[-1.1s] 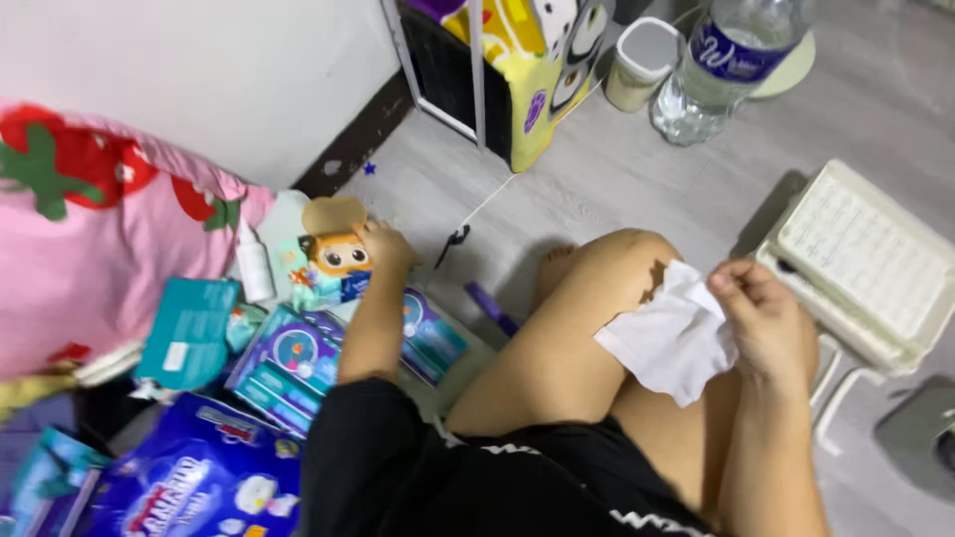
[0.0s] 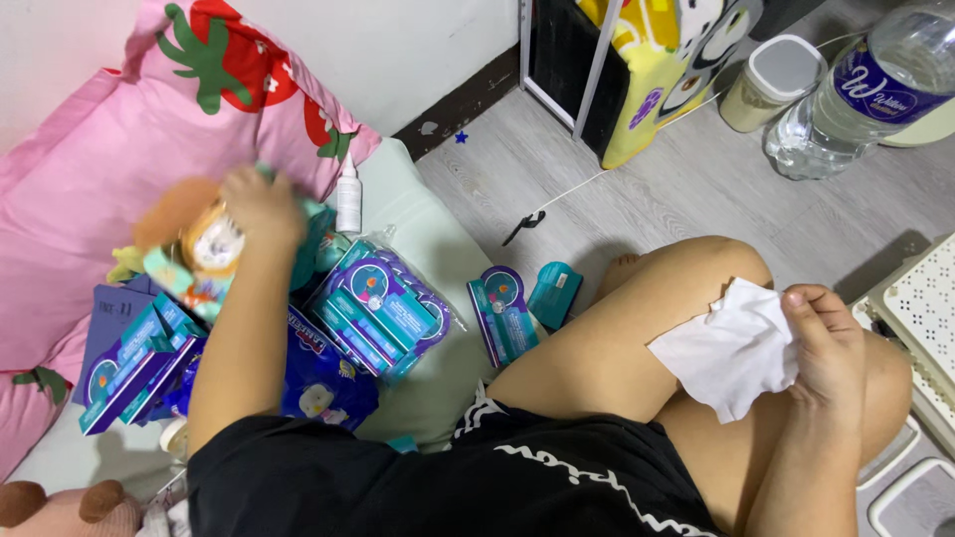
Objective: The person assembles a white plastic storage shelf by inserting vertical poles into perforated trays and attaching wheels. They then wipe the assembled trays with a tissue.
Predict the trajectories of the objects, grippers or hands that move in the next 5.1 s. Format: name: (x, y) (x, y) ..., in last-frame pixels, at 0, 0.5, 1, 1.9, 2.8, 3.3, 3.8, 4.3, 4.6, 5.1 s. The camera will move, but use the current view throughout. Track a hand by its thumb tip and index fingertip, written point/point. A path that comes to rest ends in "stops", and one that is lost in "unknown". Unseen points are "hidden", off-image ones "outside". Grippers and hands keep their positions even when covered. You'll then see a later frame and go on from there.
white tissue: (728, 349) (720, 350) (749, 344) (715, 404) (708, 388) (662, 305) (747, 327) (784, 345) (803, 367) (815, 380)
wet wipes pack with orange cartoon lid: (209, 246) (251, 249) (251, 249) (251, 249) (251, 249) (251, 249) (251, 249) hidden hidden hidden
purple and teal packet: (503, 313) (501, 328) (211, 244) hidden hidden hidden hidden hidden hidden hidden
teal packet: (554, 292) (554, 292) (554, 292) (560, 295) (362, 159) (105, 351) hidden hidden hidden hidden
left hand: (292, 202)/(282, 178) (518, 315)/(508, 255) (184, 270)/(137, 272) (575, 310)/(544, 267) (400, 236)/(324, 178) (397, 291)/(344, 257) (751, 294)/(753, 305) (812, 327)/(816, 308) (829, 355)/(818, 348) (821, 338)/(824, 332)
right hand: (790, 295)/(786, 299) (788, 299)/(783, 302) (815, 303)/(812, 311) (772, 379)/(765, 376) (770, 353)/(759, 357) (736, 297)/(719, 281) (810, 362)/(826, 346) (836, 380)/(814, 348) (813, 366)/(832, 353) (910, 420)/(865, 377)

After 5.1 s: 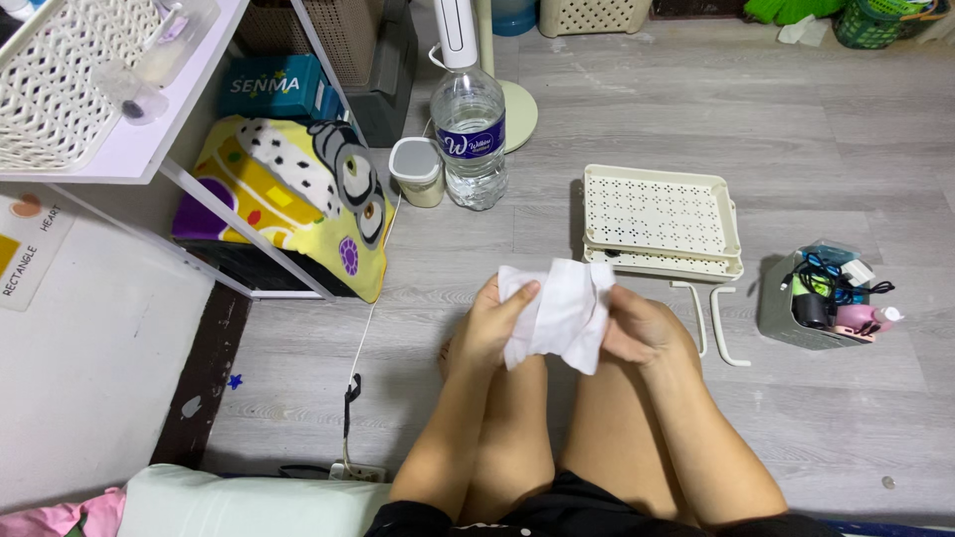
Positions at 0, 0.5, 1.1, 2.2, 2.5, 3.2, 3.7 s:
white tissue: (557, 313) (616, 288) (651, 337) (710, 197) (631, 202) (594, 194) (640, 188)
white perforated plastic tray: (660, 212) (660, 212) (660, 212) (645, 212) (657, 231) stops
left hand: (535, 285)/(535, 277) (579, 288)/(589, 251) (654, 316)/(639, 280) (586, 218)/(574, 217) (588, 227)/(582, 209) (590, 237)/(588, 215) (593, 227)/(585, 198)
right hand: (607, 293)/(572, 286) (590, 295)/(575, 278) (714, 314)/(654, 290) (707, 207)/(705, 214) (630, 216)/(634, 199) (599, 197)/(595, 204) (629, 189)/(628, 191)

